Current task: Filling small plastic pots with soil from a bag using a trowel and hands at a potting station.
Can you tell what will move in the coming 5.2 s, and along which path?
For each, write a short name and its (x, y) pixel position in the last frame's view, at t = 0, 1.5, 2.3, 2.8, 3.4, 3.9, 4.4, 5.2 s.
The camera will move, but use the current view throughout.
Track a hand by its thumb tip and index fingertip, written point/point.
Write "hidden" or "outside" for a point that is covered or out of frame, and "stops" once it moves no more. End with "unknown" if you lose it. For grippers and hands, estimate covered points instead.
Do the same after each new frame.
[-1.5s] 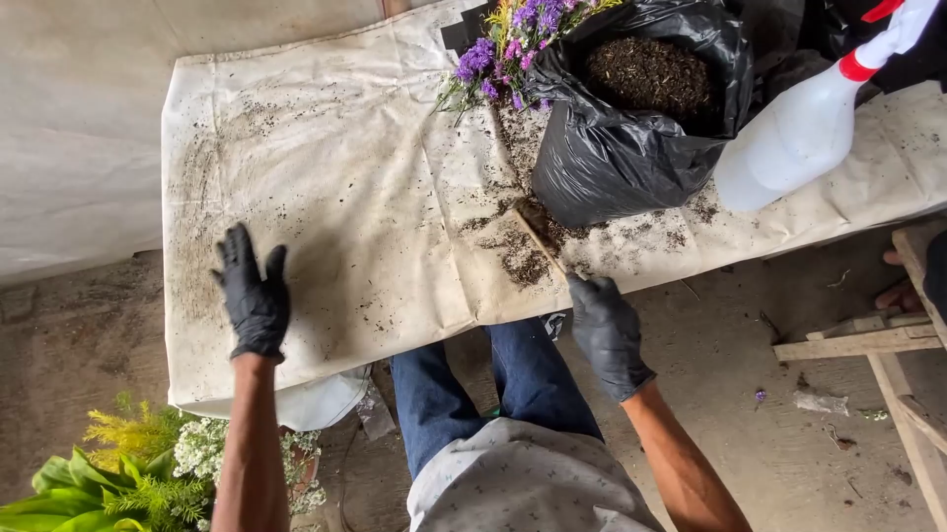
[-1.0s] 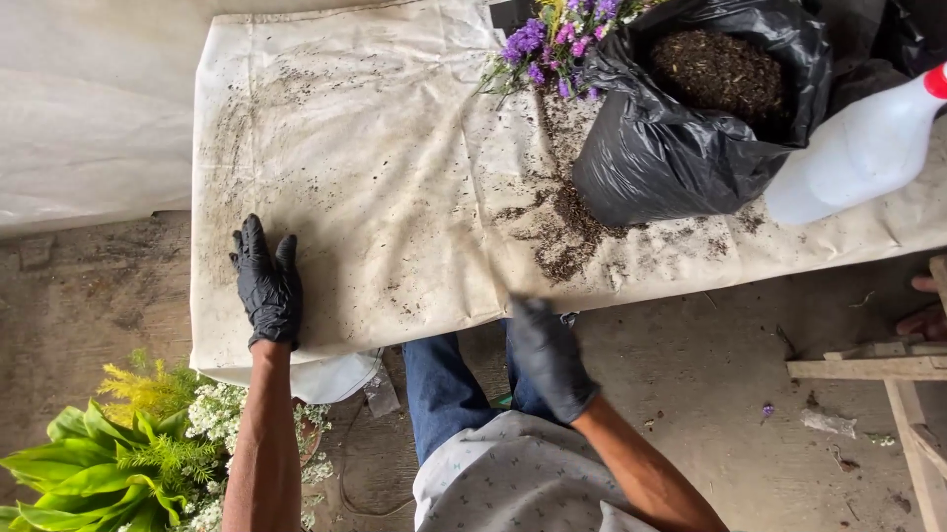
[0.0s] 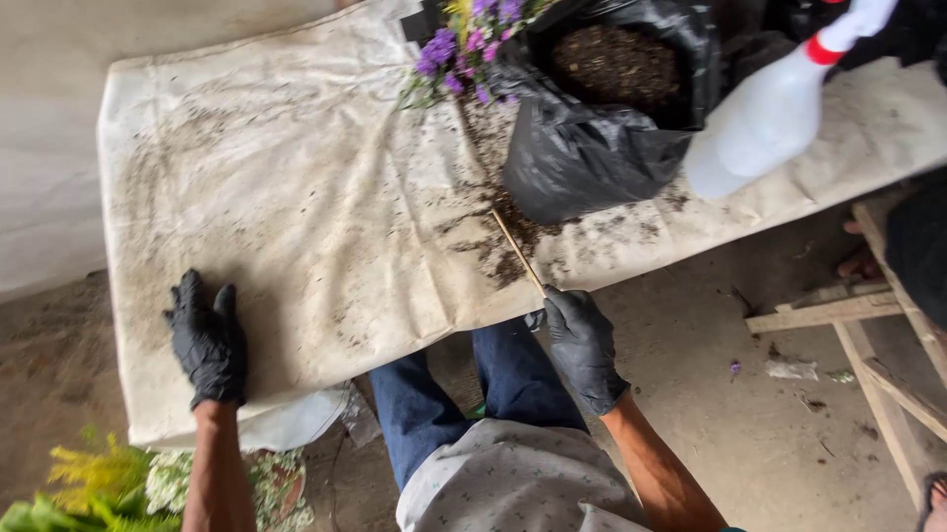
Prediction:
thin wooden stick: (518, 250) (628, 227) stops
small black plastic pot: hidden hidden hidden hidden outside (477, 242) (476, 259) (412, 250)
left hand: (233, 289)/(193, 272) (546, 30)/(549, 31) (569, 156)/(568, 123) (494, 230)/(484, 183) (496, 272)/(482, 223) (508, 277)/(454, 215) (477, 269)/(480, 255) (419, 253)/(425, 249)
right hand: (547, 304)/(543, 291) (663, 12)/outside (669, 55)/(667, 44) outside outside (517, 250)/(521, 244) (619, 237)/(667, 221) (751, 192)/(819, 189)

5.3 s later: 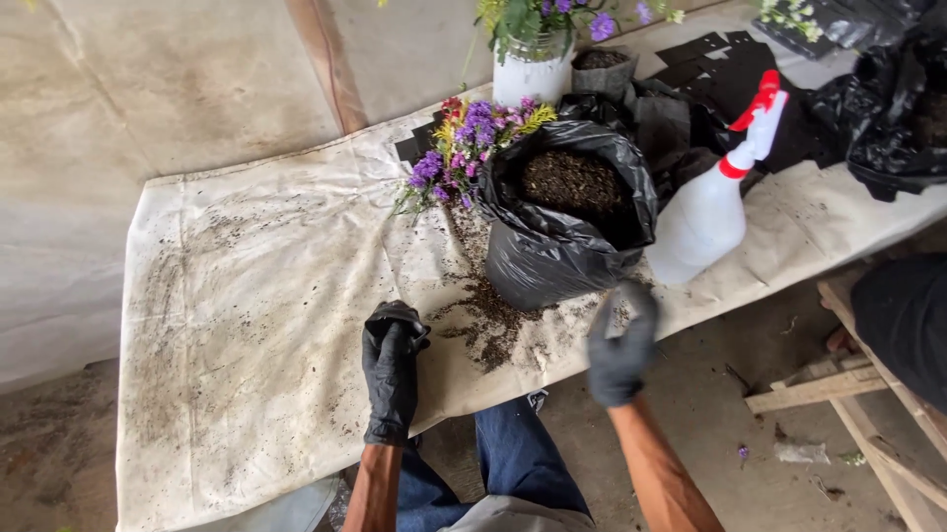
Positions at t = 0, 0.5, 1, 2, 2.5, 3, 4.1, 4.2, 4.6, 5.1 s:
small black plastic pot: (397, 324) (392, 319) (392, 316) (388, 322) (392, 330) (396, 327) (397, 318) (398, 317) (405, 335) (418, 355)
black garden trowel: hidden hidden hidden hidden (567, 97) (650, 111) (596, 167) stops
left hand: (399, 313)/(396, 308) (395, 319)/(397, 313) (389, 319)/(380, 297) (386, 311)/(371, 292) (399, 326)/(406, 331) (403, 325)/(413, 334) (393, 309)/(386, 291) (398, 309)/(385, 289) (407, 324)/(393, 306) (420, 348)/(362, 328)
right hand: (609, 293)/(625, 282) (466, 153)/(465, 161) (461, 157)/(470, 164) (424, 93)/(429, 101) (594, 60)/(607, 36) (670, 53)/(674, 45) (494, 294)/(508, 269) (489, 303)/(505, 270) (453, 351)/(476, 304) (426, 347)/(427, 334)

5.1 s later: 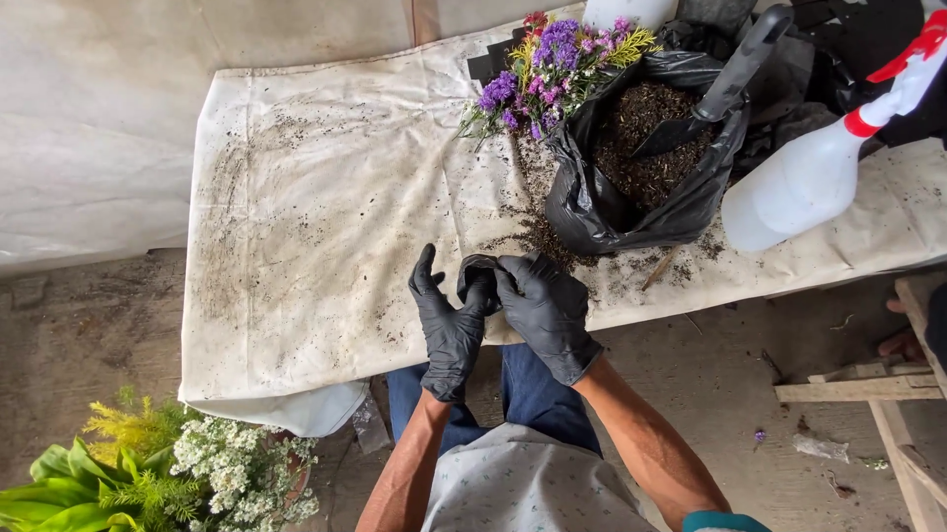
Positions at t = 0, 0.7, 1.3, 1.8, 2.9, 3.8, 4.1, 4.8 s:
small black plastic pot: (481, 281) (473, 294) (477, 310) (499, 303) (462, 317) (475, 328) (486, 340) (478, 338)
left hand: (483, 275)/(428, 247) (478, 294)/(459, 264) (459, 315)/(448, 298) (461, 335)/(484, 332) (472, 341)/(463, 328) (460, 326)/(462, 322) (461, 331)/(482, 341) (482, 343)/(479, 351)
right hand: (491, 274)/(493, 262) (487, 282)/(486, 272) (501, 298)/(495, 285) (516, 291)/(521, 288) (499, 309)/(496, 312) (516, 314)/(508, 323) (492, 311)/(492, 311) (504, 304)/(498, 303)

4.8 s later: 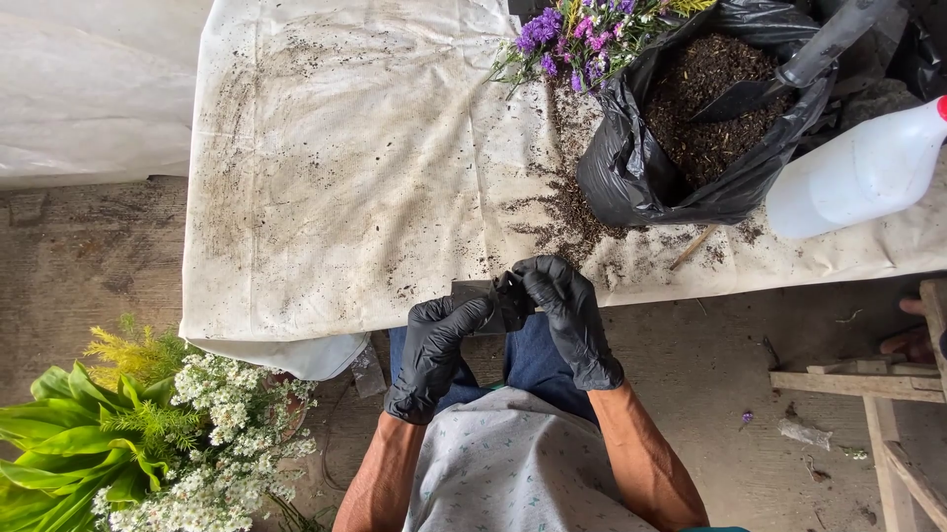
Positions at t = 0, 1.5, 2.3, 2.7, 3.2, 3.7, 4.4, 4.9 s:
small black plastic pot: (491, 304) (478, 283) (480, 275) (486, 275) (478, 262) (493, 288) (493, 289) (486, 296)
left hand: (496, 310)/(490, 317) (490, 284)/(494, 263) (511, 297)/(509, 272) (511, 295)/(507, 266) (515, 287)/(508, 259) (511, 333)/(503, 301) (494, 273)/(494, 273) (474, 277)/(477, 280)
right hand: (522, 271)/(515, 269) (492, 287)/(496, 289) (506, 275)/(506, 275) (507, 281)/(505, 281) (514, 272)/(516, 272) (527, 247)/(521, 243) (521, 266)/(524, 260) (515, 276)/(520, 269)

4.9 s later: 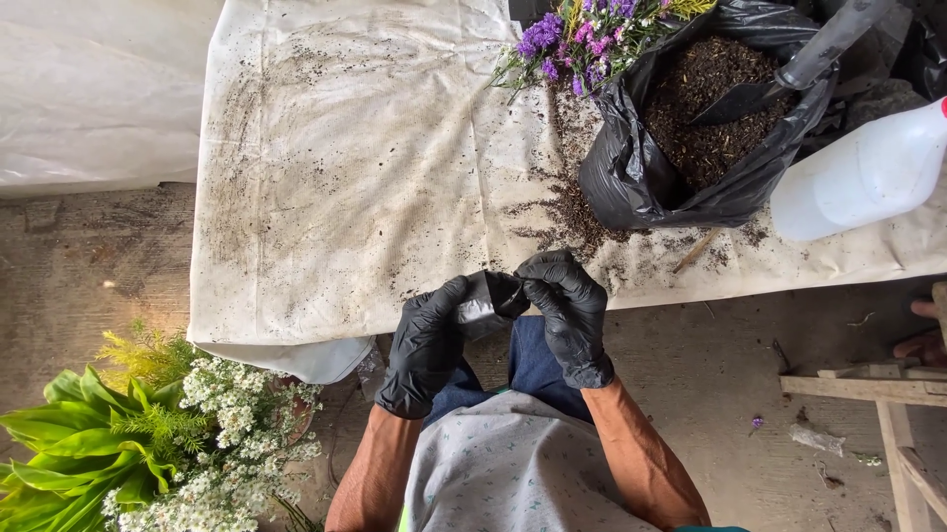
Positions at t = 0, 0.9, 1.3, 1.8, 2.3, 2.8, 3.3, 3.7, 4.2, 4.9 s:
small black plastic pot: (490, 300) (485, 274) (490, 283) (489, 275) (496, 281) (507, 286) (487, 257) (478, 250) (489, 235) (541, 187)
black garden trowel: (792, 74) (792, 74) (792, 74) (792, 74) (792, 74) (792, 74) (792, 74) (833, 57) (857, 186) (795, 186)
left hand: (478, 281)/(481, 284) (510, 309)/(512, 283) (508, 319)/(511, 296) (429, 275)/(455, 245) (476, 258)/(495, 246) (485, 256)/(502, 248) (448, 245)/(474, 235) (441, 240)/(485, 223) (452, 225)/(498, 204) (494, 163)/(538, 158)
right hand: (519, 280)/(523, 273) (492, 284)/(502, 276) (500, 268)/(507, 270) (505, 254)/(515, 256) (495, 263)/(495, 248) (512, 278)/(505, 235) (801, 0)/outside (796, 16)/(864, 34) (836, 195)/(885, 217) (784, 182)/(805, 182)

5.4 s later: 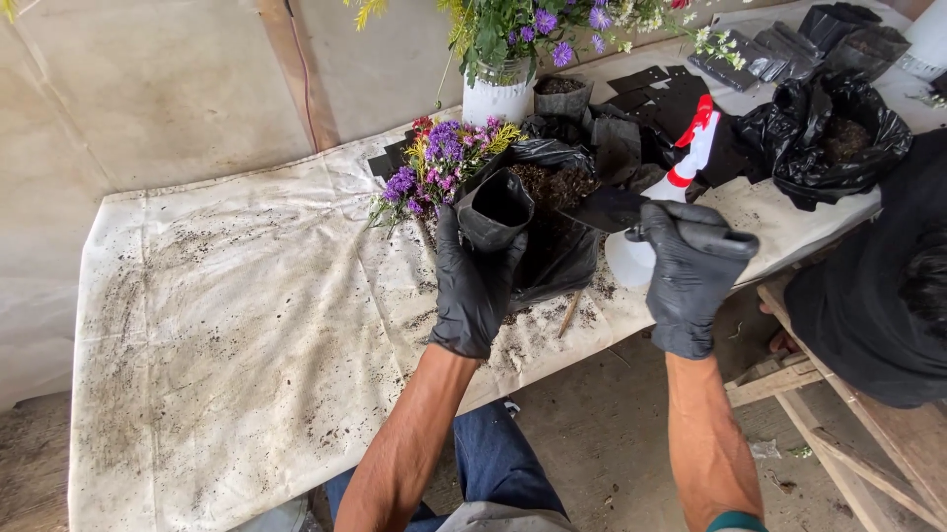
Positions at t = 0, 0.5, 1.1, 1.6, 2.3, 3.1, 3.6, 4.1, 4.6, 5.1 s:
small black plastic pot: (496, 210) (498, 205) (501, 214) (472, 222) (462, 211) (488, 206) (489, 210) (491, 214) (468, 214) (468, 210)
black garden trowel: (648, 219) (638, 198) (559, 184) (586, 183) (590, 240) (639, 218) (603, 199) (552, 181) (611, 192) (599, 204)
left hand: (443, 200)/(478, 198) (455, 190)/(462, 194) (460, 198)/(473, 193) (429, 216)/(477, 212) (421, 201)/(456, 196) (439, 194)/(473, 191) (450, 187)/(468, 187) (449, 199)/(477, 196) (425, 209)/(456, 203) (428, 206)/(457, 196)
right hand: (635, 201)/(658, 203) (640, 171)/(655, 173) (537, 185)/(549, 167) (566, 171)/(586, 167) (578, 229)/(580, 234) (646, 198)/(663, 198) (592, 183)/(606, 175) (536, 183)/(551, 174) (601, 175)/(610, 178) (581, 202)/(592, 198)

